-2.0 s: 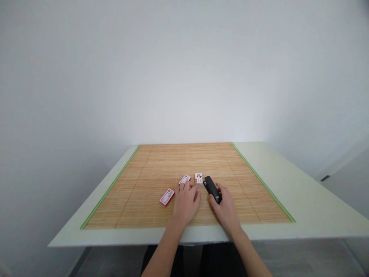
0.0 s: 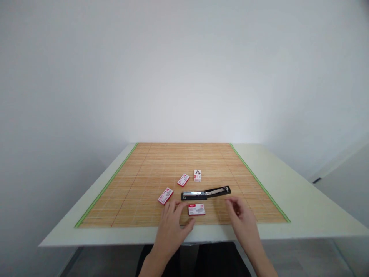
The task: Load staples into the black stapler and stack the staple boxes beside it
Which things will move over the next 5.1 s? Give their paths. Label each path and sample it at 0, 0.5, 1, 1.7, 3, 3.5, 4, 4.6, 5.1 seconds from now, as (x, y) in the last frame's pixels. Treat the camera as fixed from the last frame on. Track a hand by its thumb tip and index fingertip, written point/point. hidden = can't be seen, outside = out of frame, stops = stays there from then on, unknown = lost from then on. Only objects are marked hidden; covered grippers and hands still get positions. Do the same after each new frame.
black stapler: (206, 193) (206, 193) (206, 193) (206, 193) (206, 193) (206, 193) (206, 193) (205, 193) (192, 191)
left hand: (191, 217)/(190, 204) (195, 216)/(194, 207) (190, 218)/(189, 207) (188, 220)/(185, 208) (188, 217)/(187, 208) (187, 216)/(187, 206) (192, 217)/(192, 207) (189, 209)/(188, 197) (190, 212)/(189, 197)
right hand: (225, 201)/(225, 199) (208, 208)/(206, 211) (205, 218)/(203, 204) (209, 213)/(206, 201) (191, 209)/(190, 212) (200, 213)/(197, 208) (201, 217)/(198, 213) (225, 192)/(223, 186) (191, 192)/(189, 189)

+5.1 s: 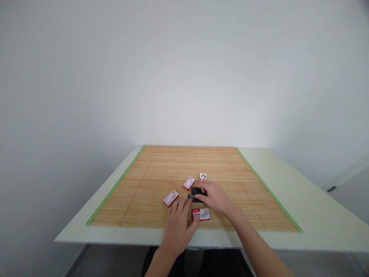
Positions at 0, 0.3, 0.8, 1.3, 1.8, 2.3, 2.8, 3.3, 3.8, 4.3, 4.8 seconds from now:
black stapler: (199, 195) (200, 195) (205, 198) (207, 197) (207, 198) (208, 198) (208, 199) (208, 198) (209, 198) (210, 198) (191, 197)
red and white staple box with sliding tray: (201, 215) (201, 215) (200, 213) (199, 213) (199, 213) (199, 213) (199, 213) (199, 213) (201, 212) (161, 198) (160, 197)
red and white staple box: (171, 198) (171, 198) (171, 198) (164, 194) (150, 196) (150, 196) (150, 196) (150, 196) (150, 196) (151, 196) (153, 197)
red and white staple box: (189, 183) (189, 183) (189, 183) (189, 183) (189, 183) (160, 180) (156, 182) stops
small white staple box: (203, 178) (203, 178) (203, 178) (203, 178) (203, 178) (203, 178) (204, 179) (183, 179) (164, 178) stops
left hand: (196, 216)/(196, 200) (198, 219)/(196, 201) (198, 221)/(199, 208) (164, 196)/(165, 187) (181, 187)/(178, 181) (163, 182)/(160, 180) (200, 175)/(203, 176) (176, 173)/(178, 178) (209, 214)/(199, 198) (159, 206)/(170, 188) (164, 202)/(158, 179)
right hand: (197, 195)/(196, 192) (202, 199)/(198, 191) (210, 202)/(208, 195) (211, 202)/(209, 196) (212, 202)/(210, 197) (212, 203)/(210, 197) (213, 204)/(211, 198) (214, 204)/(212, 198) (214, 203)/(212, 198) (214, 203)/(213, 197) (192, 212)/(190, 199)

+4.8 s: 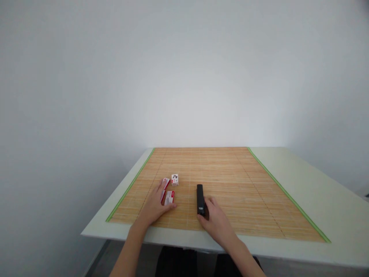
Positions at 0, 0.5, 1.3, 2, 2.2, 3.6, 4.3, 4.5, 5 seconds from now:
black stapler: (200, 199) (178, 183) (168, 192) stops
red and white staple box with sliding tray: (170, 198) (169, 194) (163, 198) stops
red and white staple box: (163, 198) (163, 195) hidden hidden hidden (154, 198) stops
red and white staple box: (165, 183) (163, 182) (158, 184) stops
small white staple box: (175, 179) (175, 179) (165, 185) stops
left hand: (174, 203)/(167, 181) (171, 195)/(167, 182) (160, 190)/(162, 184) (161, 190)/(162, 185) (161, 190)/(163, 185) (208, 201)/(206, 188) (207, 200)/(203, 187) stops
right hand: (202, 214)/(200, 201) (181, 195)/(181, 183) (171, 207)/(170, 193) (170, 208)/(171, 193) (171, 208)/(170, 193) (211, 201)/(212, 188) (211, 200)/(213, 187) stops

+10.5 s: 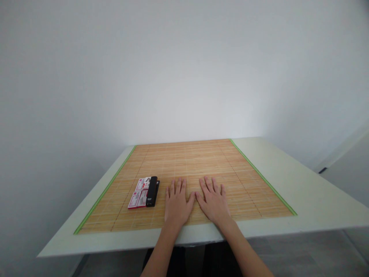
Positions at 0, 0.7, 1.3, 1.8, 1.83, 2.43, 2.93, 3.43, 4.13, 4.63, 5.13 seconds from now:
black stapler: (152, 192) (153, 191) (184, 178) (195, 184) (195, 184) (192, 182) (205, 183) stops
red and white staple box with sliding tray: (142, 199) (142, 199) (142, 199) (142, 199) (142, 199) (142, 199) (142, 199) (145, 197) (183, 202) (196, 202) (199, 201)
left hand: (193, 194)/(187, 180) (191, 197)/(195, 186) (191, 200)/(197, 196) (191, 199)/(191, 187) (191, 200)/(191, 187) (190, 200)/(192, 188) (190, 199)/(192, 186) (147, 199)/(144, 192) (180, 210)/(182, 193) (196, 210)/(193, 199) (190, 208)/(189, 200)
right hand: (198, 193)/(201, 180) (152, 192)/(161, 183) (186, 180)/(185, 174) (199, 186)/(194, 181) (199, 186)/(194, 181) (188, 177)/(190, 177) (230, 176)/(223, 177) (241, 188)/(237, 183) (200, 213)/(200, 206) (206, 208)/(206, 203) (211, 205)/(206, 197)

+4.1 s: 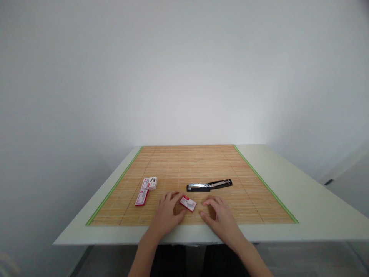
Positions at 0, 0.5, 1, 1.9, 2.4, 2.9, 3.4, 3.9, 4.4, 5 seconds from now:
black stapler: (209, 185) (209, 185) (209, 185) (209, 185) (209, 185) (209, 185) (209, 185) (212, 193) stops
red and white staple box with sliding tray: (188, 203) (200, 204) (203, 203) (197, 204) (202, 204) (203, 205) (201, 205) (205, 208) stops
strip of silver staples: hidden hidden hidden hidden (203, 200) (206, 202) (204, 202) (195, 195) (197, 196) hidden
left hand: (185, 210)/(187, 194) (200, 211)/(197, 201) (195, 209)/(193, 201) (195, 210)/(194, 203) (195, 209)/(195, 202) (198, 211)/(199, 201) (193, 194)/(189, 183) (197, 202)/(196, 193) stops
right hand: (204, 214)/(203, 207) (209, 210)/(209, 206) (214, 208)/(210, 200) (197, 201)/(197, 203) (208, 198)/(208, 203) (210, 210)/(207, 204) (200, 206)/(198, 202) (199, 194)/(197, 195) (203, 197)/(203, 196) (233, 195)/(233, 186)

